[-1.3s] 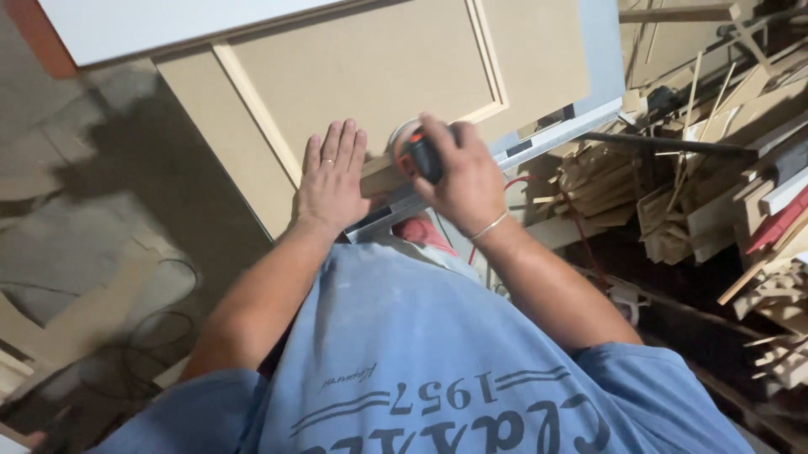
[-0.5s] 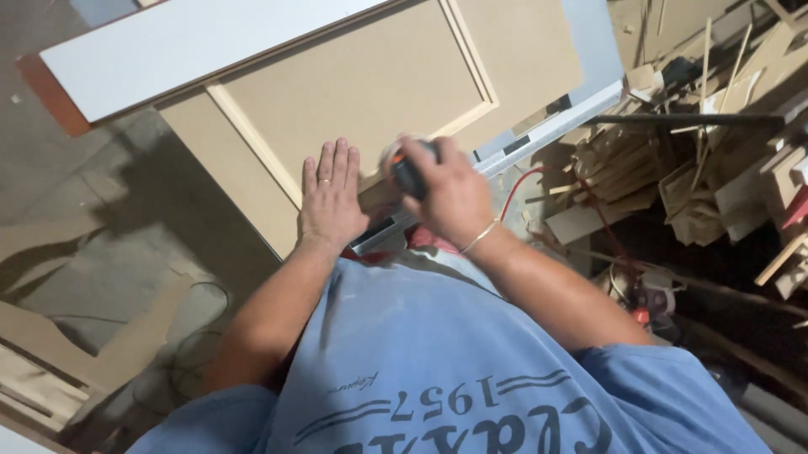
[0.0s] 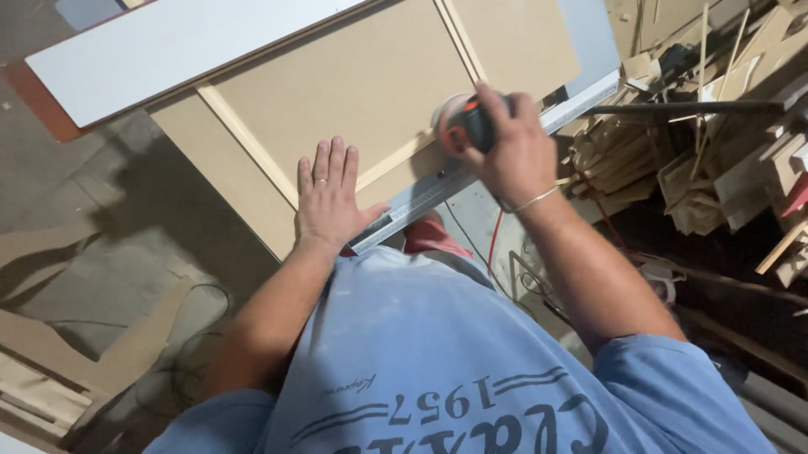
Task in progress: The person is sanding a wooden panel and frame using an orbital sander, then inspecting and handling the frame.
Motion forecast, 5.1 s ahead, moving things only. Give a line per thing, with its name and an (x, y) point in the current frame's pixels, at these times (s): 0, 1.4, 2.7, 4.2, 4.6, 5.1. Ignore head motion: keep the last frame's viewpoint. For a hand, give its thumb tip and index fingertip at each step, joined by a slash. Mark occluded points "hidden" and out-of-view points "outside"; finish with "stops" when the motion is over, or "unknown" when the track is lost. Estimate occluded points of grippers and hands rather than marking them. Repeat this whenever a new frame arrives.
orange and black orbital sander: (470, 125) (507, 95) (500, 116) (407, 165) (440, 145) (479, 118)
light wooden rectangular frame: (331, 69) (328, 73) (338, 88) stops
right hand: (460, 153)/(480, 84) (504, 109)/(524, 40) (503, 130)/(521, 65) (408, 187)/(410, 131) (435, 175)/(444, 108) (479, 134)/(494, 69)

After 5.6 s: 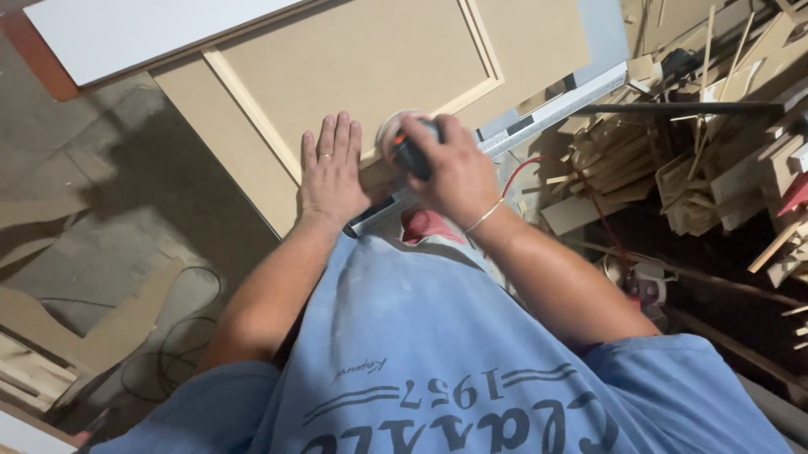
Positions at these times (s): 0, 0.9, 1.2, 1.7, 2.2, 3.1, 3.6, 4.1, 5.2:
orange and black orbital sander: (408, 145) (426, 131) (340, 178) (290, 213) (392, 160) (665, 32) outside outside (582, 42)
light wooden rectangular frame: (341, 53) (344, 82) (340, 91) (341, 85) (336, 62) outside outside outside outside
left hand: (383, 187)/(357, 124) (306, 123)/(279, 77) (304, 123)/(277, 75) (304, 125)/(280, 78) (305, 126)/(282, 77) (316, 123)/(292, 79) (660, 236)/(653, 239) (720, 243)/(738, 241) (337, 196)/(320, 183)
right hand: (411, 180)/(404, 120) (450, 139)/(456, 77) (366, 192)/(353, 141) (320, 247)/(278, 200) (402, 175)/(399, 123) (637, 56)/outside (603, 33)/outside (589, 27)/outside (572, 47)/outside

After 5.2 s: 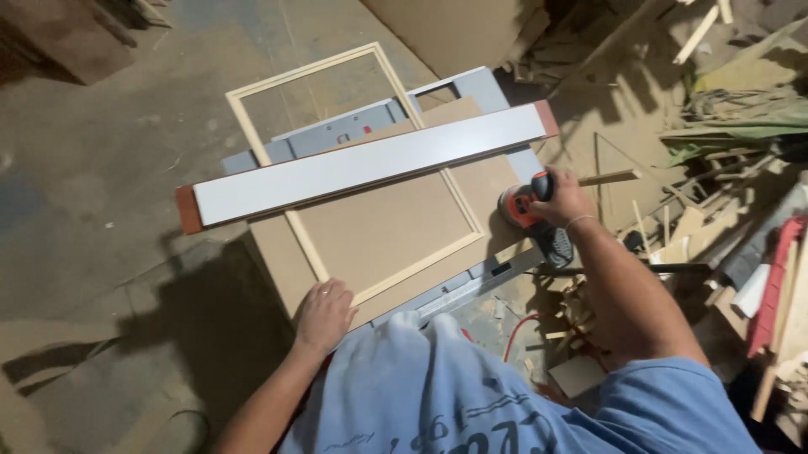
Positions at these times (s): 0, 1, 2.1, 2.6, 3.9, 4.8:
light wooden rectangular frame: (356, 177) (367, 163) (365, 165) (361, 181) (321, 229) (317, 94)
long white board with red-brown ends: (372, 165) (372, 165) (397, 162) (414, 154) (453, 106) (191, 175)
left hand: (361, 309)/(349, 298) (369, 300)/(349, 296) (336, 266)/(318, 263) (327, 278)/(316, 283) (284, 334)/(289, 342) (257, 300)/(294, 298)
right hand: (527, 210)/(546, 168) (537, 199)/(543, 156) (424, 153)/(407, 123) (414, 172)/(389, 132) (451, 136)/(453, 89) (452, 99)/(451, 80)

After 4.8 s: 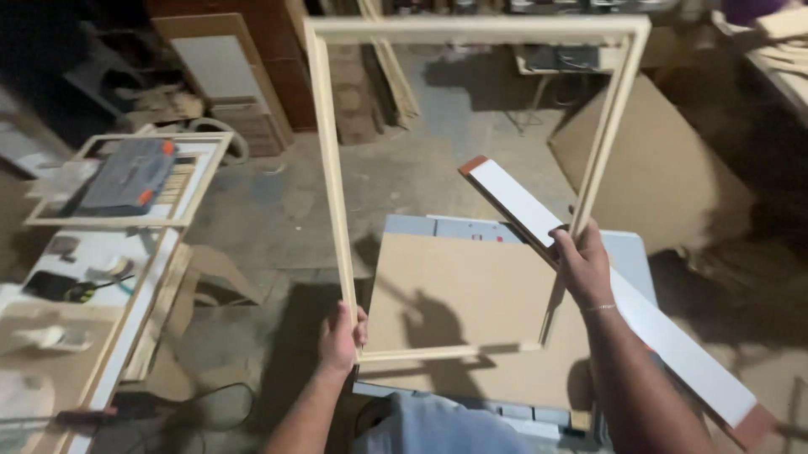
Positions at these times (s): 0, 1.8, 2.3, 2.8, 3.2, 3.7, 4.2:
light wooden rectangular frame: (465, 195) hidden hidden (502, 285) stops
small jar of wood filler: (119, 266) (119, 266) (111, 261) (127, 239) (267, 325) (275, 389) (290, 386)
white jar lid: (116, 261) (116, 261) (104, 258) (123, 233) (269, 318) (268, 382) (271, 391)
left hand: (343, 301)/(365, 317) (149, 314)/(148, 319) (122, 262)/(78, 273) (136, 241)/(110, 243) (275, 332)/(253, 307) (264, 388)/(268, 368) (263, 376)/(279, 370)

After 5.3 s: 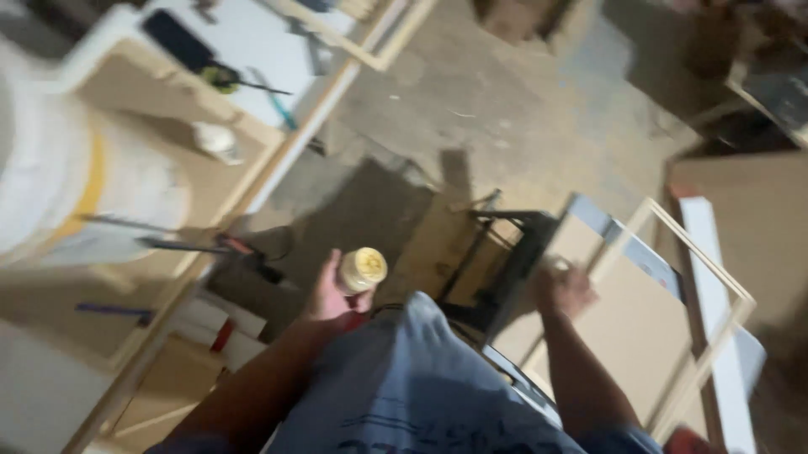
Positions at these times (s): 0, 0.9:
small jar of wood filler: (361, 271) (235, 307)
teal-handled knife: (275, 101) (263, 86)
left hand: (339, 248)/(366, 274) (278, 337)/(288, 300)
right hand: (547, 270)/(573, 266) (277, 109)/(286, 109)

